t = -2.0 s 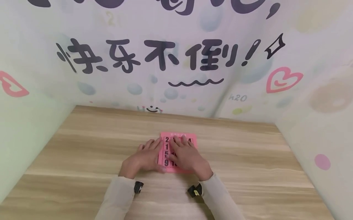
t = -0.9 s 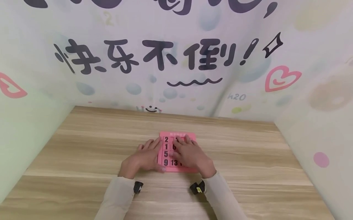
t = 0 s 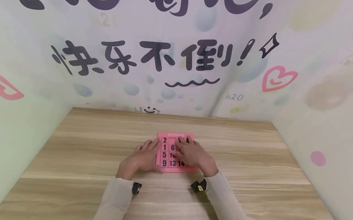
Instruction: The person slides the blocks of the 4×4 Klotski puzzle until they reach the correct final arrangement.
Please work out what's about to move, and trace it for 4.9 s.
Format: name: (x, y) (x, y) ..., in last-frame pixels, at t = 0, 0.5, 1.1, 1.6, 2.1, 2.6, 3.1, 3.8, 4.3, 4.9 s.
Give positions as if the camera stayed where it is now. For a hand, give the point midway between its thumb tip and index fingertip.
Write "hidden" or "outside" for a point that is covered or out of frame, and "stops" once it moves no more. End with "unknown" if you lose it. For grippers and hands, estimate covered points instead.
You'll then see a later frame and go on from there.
right hand: (174, 146) (173, 147) (166, 147) (162, 148) (162, 148) stops

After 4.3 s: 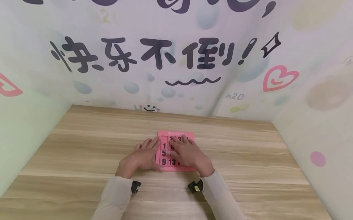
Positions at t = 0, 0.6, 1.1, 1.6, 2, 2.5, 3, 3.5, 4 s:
pink number 1 tile: (164, 146) (164, 146) (165, 146) (165, 145) (165, 144) (165, 141) stops

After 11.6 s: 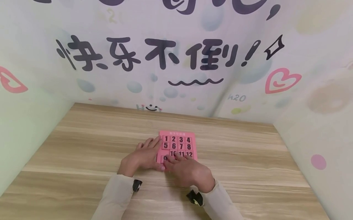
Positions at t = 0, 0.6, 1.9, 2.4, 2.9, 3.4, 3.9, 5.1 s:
pink number 13 tile: (173, 162) (173, 162) (173, 162) (173, 162) (174, 161) (173, 162) hidden (166, 161)
right hand: (167, 171) (165, 170) (175, 160) (181, 165) (178, 170) (177, 173) unknown

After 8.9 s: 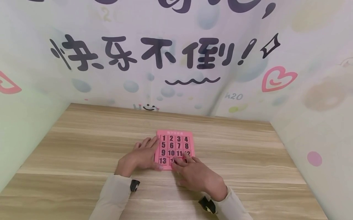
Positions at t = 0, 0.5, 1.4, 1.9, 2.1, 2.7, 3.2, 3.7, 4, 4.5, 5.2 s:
pink number 15 tile: (188, 162) hidden hidden (188, 162) (187, 162) (187, 162) (184, 162) (183, 161) (181, 162) stops

